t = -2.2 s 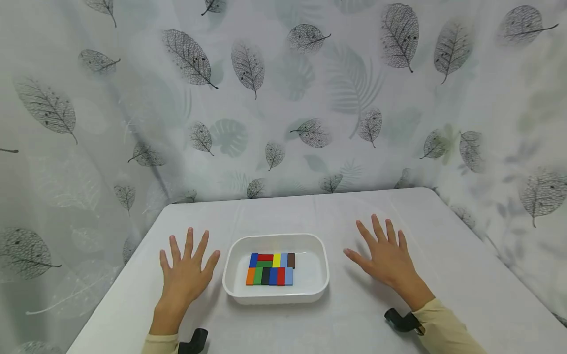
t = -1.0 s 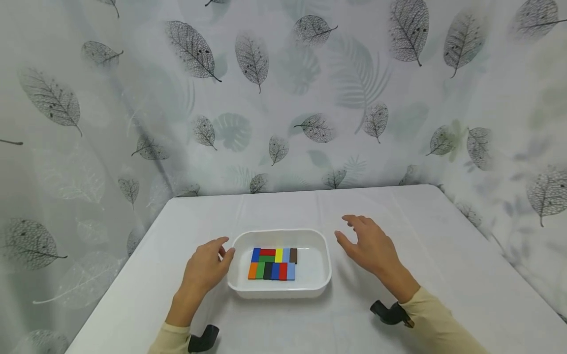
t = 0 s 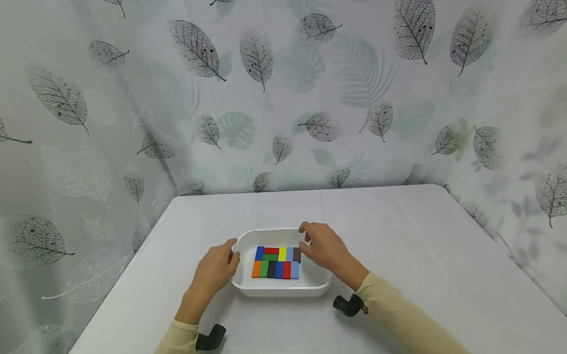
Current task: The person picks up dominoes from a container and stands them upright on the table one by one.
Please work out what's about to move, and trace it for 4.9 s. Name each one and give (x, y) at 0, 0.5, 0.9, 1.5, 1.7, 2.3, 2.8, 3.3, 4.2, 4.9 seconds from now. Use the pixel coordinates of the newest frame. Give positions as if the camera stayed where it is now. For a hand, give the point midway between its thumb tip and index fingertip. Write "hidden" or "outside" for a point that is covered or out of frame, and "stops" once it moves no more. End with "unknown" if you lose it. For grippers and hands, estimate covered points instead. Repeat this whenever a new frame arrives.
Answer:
brown domino: (297, 255) (297, 255) (296, 251) (296, 252) (295, 252) (297, 252) (297, 252) (299, 248) (308, 237) (325, 229)
right hand: (301, 240) (296, 247) (297, 252) (297, 254) (297, 255) (297, 259) (298, 257) (299, 252) (308, 241) (327, 233)

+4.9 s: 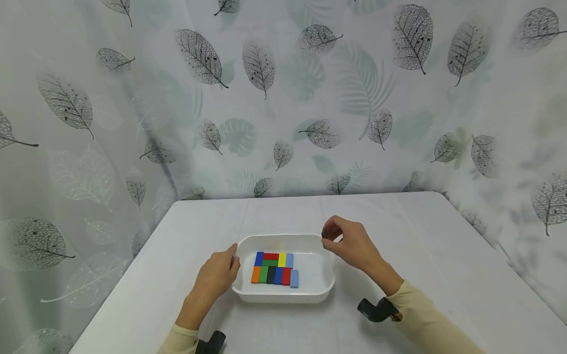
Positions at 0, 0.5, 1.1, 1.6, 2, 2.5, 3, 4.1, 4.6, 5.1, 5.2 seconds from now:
brown domino: (325, 234) (338, 234) (345, 238) (347, 241) (347, 244) stops
right hand: (326, 238) (340, 236) (347, 239) (348, 243) (349, 245) (350, 247) (350, 248) (345, 236) (325, 237) (303, 249) (300, 251)

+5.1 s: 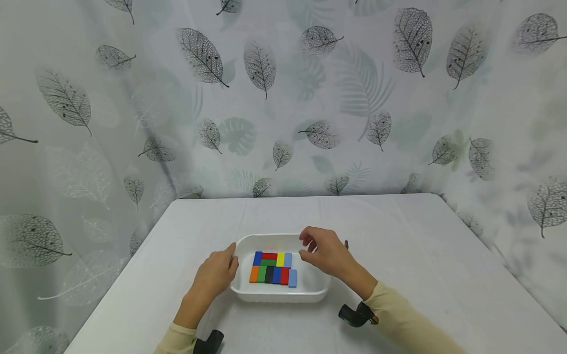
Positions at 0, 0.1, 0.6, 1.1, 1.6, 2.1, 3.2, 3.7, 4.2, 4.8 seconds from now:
light blue domino: (293, 278) (293, 278) (293, 278) hidden hidden hidden hidden (302, 259) (303, 254) (309, 247)
red domino: (285, 276) (285, 276) (285, 276) (294, 274) (302, 272) stops
dark blue domino: (277, 275) (277, 275) (277, 275) (285, 275) (293, 274) stops
right hand: (302, 248) (299, 251) (290, 271) (287, 276) (303, 271) (302, 276) (304, 272) (299, 263) (301, 256) (309, 248)

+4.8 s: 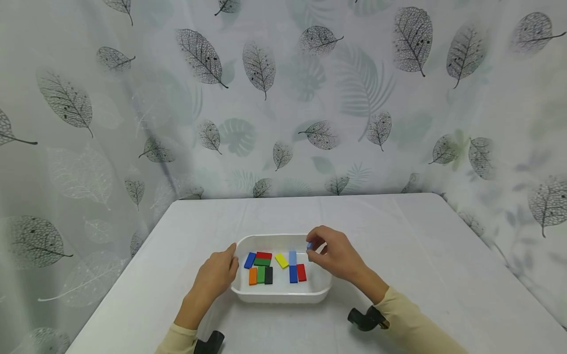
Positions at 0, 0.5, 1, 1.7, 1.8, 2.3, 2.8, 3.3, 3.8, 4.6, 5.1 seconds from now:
light blue domino: (309, 247) (318, 242) (330, 238) (347, 237) (350, 237) (355, 239) (357, 243) (357, 247) stops
right hand: (309, 249) (319, 242) (330, 237) (350, 235) (351, 235) (357, 236) (359, 240) (359, 243) (358, 246) (357, 241) (332, 238)

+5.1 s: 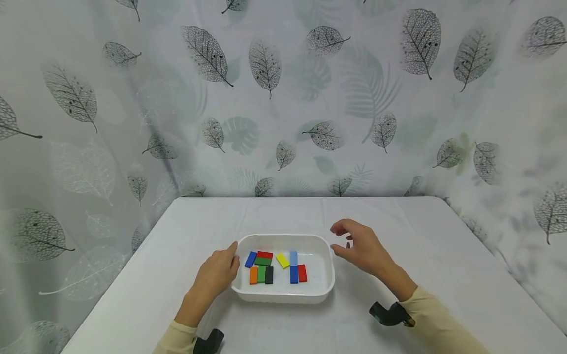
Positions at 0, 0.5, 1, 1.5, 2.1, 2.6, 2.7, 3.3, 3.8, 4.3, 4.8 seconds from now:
right hand: (335, 240) (310, 246) (298, 257) (296, 264) (300, 273) (300, 276) (301, 275) (301, 272) (300, 270) stops

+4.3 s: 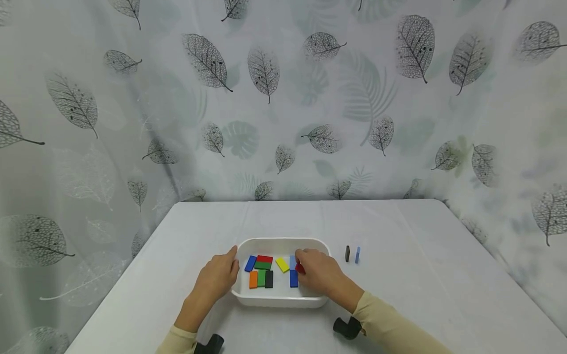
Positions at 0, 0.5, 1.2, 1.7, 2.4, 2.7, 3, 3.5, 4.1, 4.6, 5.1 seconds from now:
red domino: (300, 268) (301, 266) (303, 259) (309, 256) (324, 250) (328, 249) (335, 249) (349, 248) (362, 250) (368, 253) (368, 255)
right hand: (299, 271) (299, 269) (301, 262) (309, 258) (323, 254) (328, 253) (335, 253) (350, 252) (362, 253) (368, 255) (369, 257)

